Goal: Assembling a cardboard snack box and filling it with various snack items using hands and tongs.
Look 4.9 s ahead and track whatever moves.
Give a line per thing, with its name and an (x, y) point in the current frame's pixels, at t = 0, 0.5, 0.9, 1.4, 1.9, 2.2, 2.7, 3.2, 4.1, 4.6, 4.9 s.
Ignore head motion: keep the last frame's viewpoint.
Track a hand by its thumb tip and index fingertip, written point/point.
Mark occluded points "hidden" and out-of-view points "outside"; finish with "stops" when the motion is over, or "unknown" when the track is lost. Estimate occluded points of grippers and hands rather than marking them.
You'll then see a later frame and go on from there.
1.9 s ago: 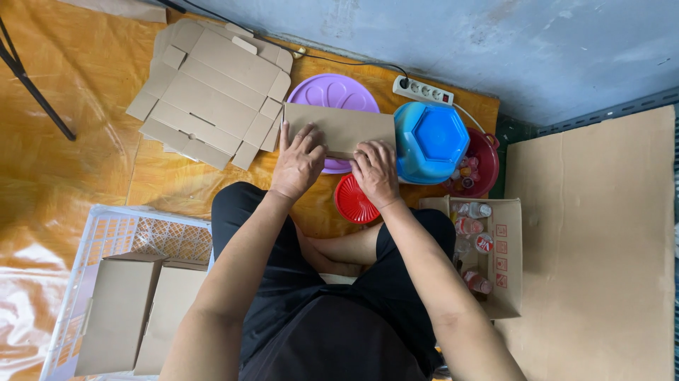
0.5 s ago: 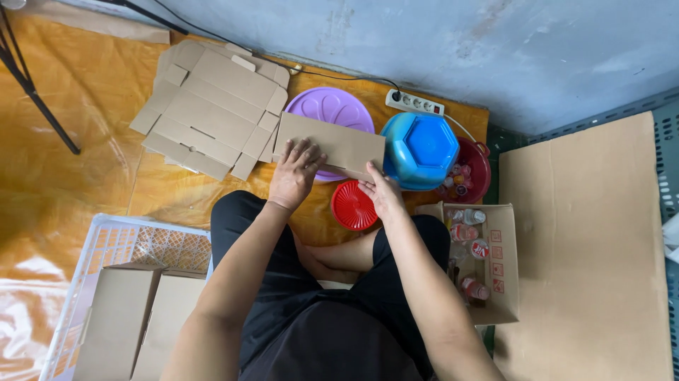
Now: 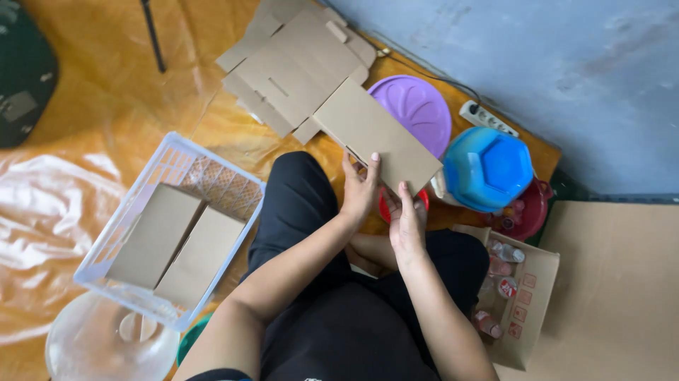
closed brown cardboard box: (378, 138) (210, 135) (168, 233) (159, 239) (147, 238) (146, 235) (141, 234) (137, 236) (146, 226) stops
foldable brown cardboard box: (297, 69) (297, 69) (297, 69) (297, 69) (297, 69) (297, 69) (297, 69) (297, 69) (296, 61) (269, 40) (273, 10)
left hand: (378, 153)/(345, 149) (195, 156)/(176, 130) (143, 233)/(140, 217) (133, 234)/(132, 223) (162, 235)/(131, 223) (166, 245)/(132, 220) (166, 241)/(118, 220) (180, 214)/(138, 198) (278, 123)/(280, 129) (239, 72)/(234, 66) (218, 51)/(219, 48)
right hand: (402, 174)/(405, 175) (392, 195)/(384, 190) (392, 213)/(384, 211) (377, 216)/(372, 215) (372, 224)/(367, 222) (371, 225)/(366, 225) (377, 228)/(374, 228) (407, 232)/(402, 240) (446, 276)/(447, 270) (439, 265)/(438, 259) (441, 248)/(443, 232)

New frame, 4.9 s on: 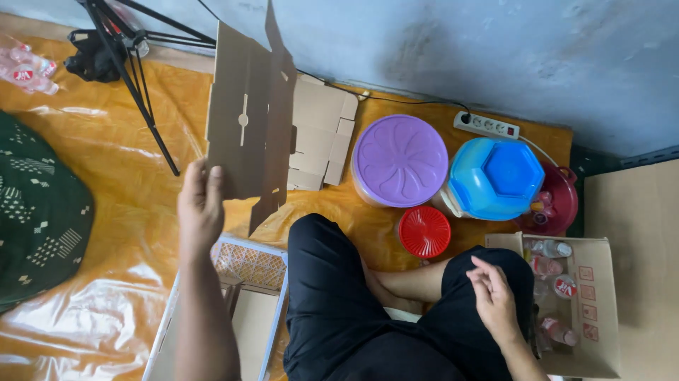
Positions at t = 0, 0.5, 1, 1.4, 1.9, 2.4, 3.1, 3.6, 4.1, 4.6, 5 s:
foldable brown cardboard box: (253, 122) (378, 234) (426, 238) (426, 244) (425, 257) (422, 260) (421, 275) (420, 278) (415, 283) stops
left hand: (216, 171)/(217, 167) (305, 159)/(313, 153) (346, 201)/(365, 202) (348, 204)/(352, 185) (360, 196)/(374, 188) (354, 198)/(357, 183) (366, 205)/(373, 196) (366, 210)/(367, 204) (371, 216)/(372, 206) (367, 234)/(371, 223) (398, 230)/(404, 221)
right hand: (476, 277)/(473, 259) (530, 207)/(502, 157) (505, 232)/(500, 216) (522, 212)/(508, 196) (522, 208)/(501, 199) (514, 215)/(491, 206) (503, 216)/(497, 214) (498, 219)/(492, 221) (493, 225)/(484, 218) (463, 237)/(467, 225) (455, 228)/(456, 215)

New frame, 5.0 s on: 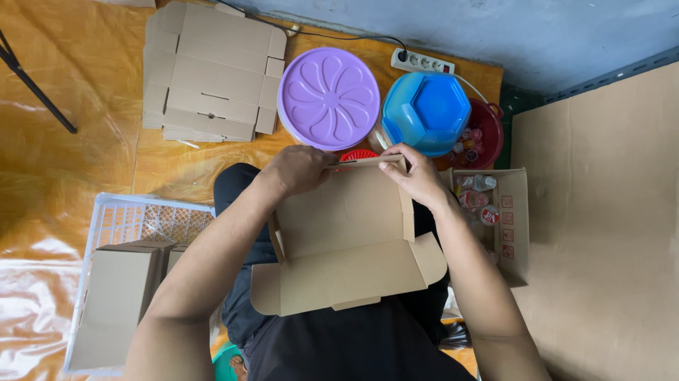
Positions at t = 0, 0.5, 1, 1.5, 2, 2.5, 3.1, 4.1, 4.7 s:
foldable brown cardboard box: (345, 228) (328, 105) (318, 103) (360, 109) (370, 153) (367, 160) (364, 151) (348, 141) (361, 137)
left hand: (326, 173)/(333, 163) (273, 125)/(268, 111) (283, 132)/(267, 128) (338, 187)/(313, 178) (266, 163)/(292, 133) (278, 153)/(296, 148) (276, 133)/(278, 125) (263, 117)/(264, 115) (250, 118)/(268, 115)
right hand: (380, 164)/(380, 152) (459, 202)/(447, 199) unknown

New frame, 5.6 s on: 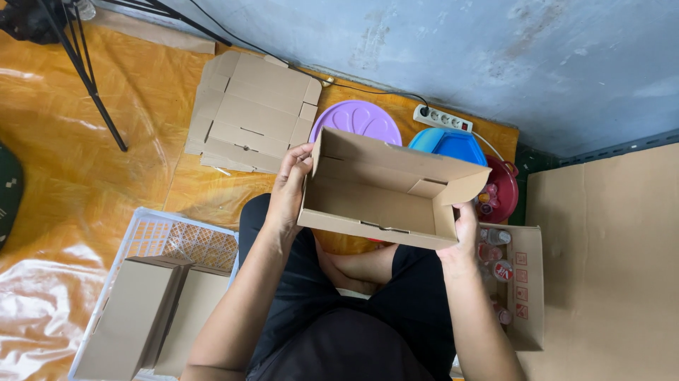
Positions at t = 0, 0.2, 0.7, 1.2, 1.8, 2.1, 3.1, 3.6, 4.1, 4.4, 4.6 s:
foldable brown cardboard box: (388, 193) (384, 201) (362, 231) (409, 203) (460, 161) stops
left hand: (309, 159)/(312, 148) (304, 163)/(310, 152) (303, 195)/(306, 191) (357, 157)/(360, 151) (413, 131)/(411, 132) (380, 136)/(379, 133) unknown
right hand: (450, 191)/(450, 177) (452, 186)/(448, 176) (432, 221)/(428, 211) (466, 217)/(465, 209) (536, 181)/(513, 177) (515, 229)/(513, 222) outside (446, 362)/(452, 360) (442, 357)/(449, 355) (442, 358)/(452, 354) (450, 358)/(450, 357)

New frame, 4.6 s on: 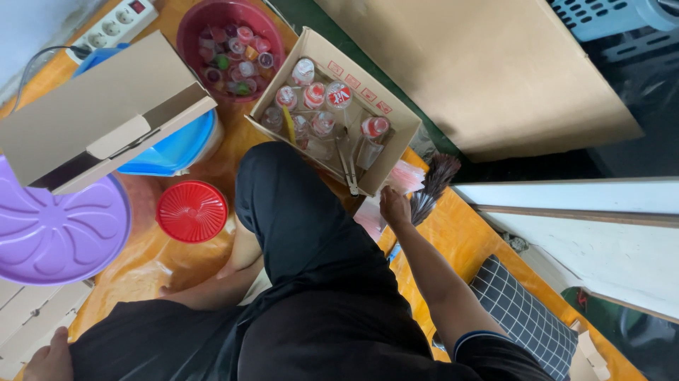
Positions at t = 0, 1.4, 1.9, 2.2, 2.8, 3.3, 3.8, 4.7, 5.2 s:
left hand: (58, 324)/(63, 354) (58, 353)/(58, 337) (56, 346)/(60, 338) (48, 334)/(68, 345) (49, 332)/(64, 350) (51, 334)/(74, 350) (51, 334)/(73, 350) (58, 334)/(78, 343) (60, 330)/(84, 337)
right hand: (382, 193)/(382, 191) (379, 198)/(380, 186) (402, 186)/(404, 184) (398, 186)/(401, 184) (398, 184)/(398, 184) (398, 184)/(402, 183) (401, 185)/(406, 184) (395, 186)/(394, 180) (396, 181)/(392, 174)

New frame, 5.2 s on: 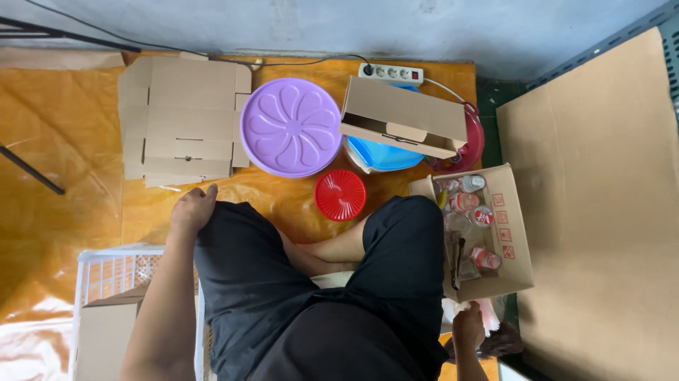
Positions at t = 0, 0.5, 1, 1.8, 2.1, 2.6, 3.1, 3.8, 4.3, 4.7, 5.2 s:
small clear zip bag: hidden hidden hidden (369, 237) (292, 252) (306, 248) (308, 230) (299, 216) (314, 230) (315, 223) (317, 221)
left hand: (213, 186)/(206, 202) (212, 185)/(205, 198) (213, 184)/(207, 199) (290, 243)/(282, 206) (287, 250)/(287, 251) (296, 246)/(296, 246) (298, 232)/(295, 229) (310, 224)/(311, 230) (310, 241)/(303, 243) (315, 245)/(308, 246) (312, 233)/(307, 221)
right hand: (470, 312)/(469, 305) (461, 308)/(466, 306) (477, 315)/(480, 309) (384, 247)/(381, 239) (309, 242)/(310, 223) (339, 234)/(337, 227) (336, 215)/(333, 211) (313, 230)/(313, 225) (328, 222)/(325, 216) (334, 232)/(329, 218) (325, 227)/(327, 221)

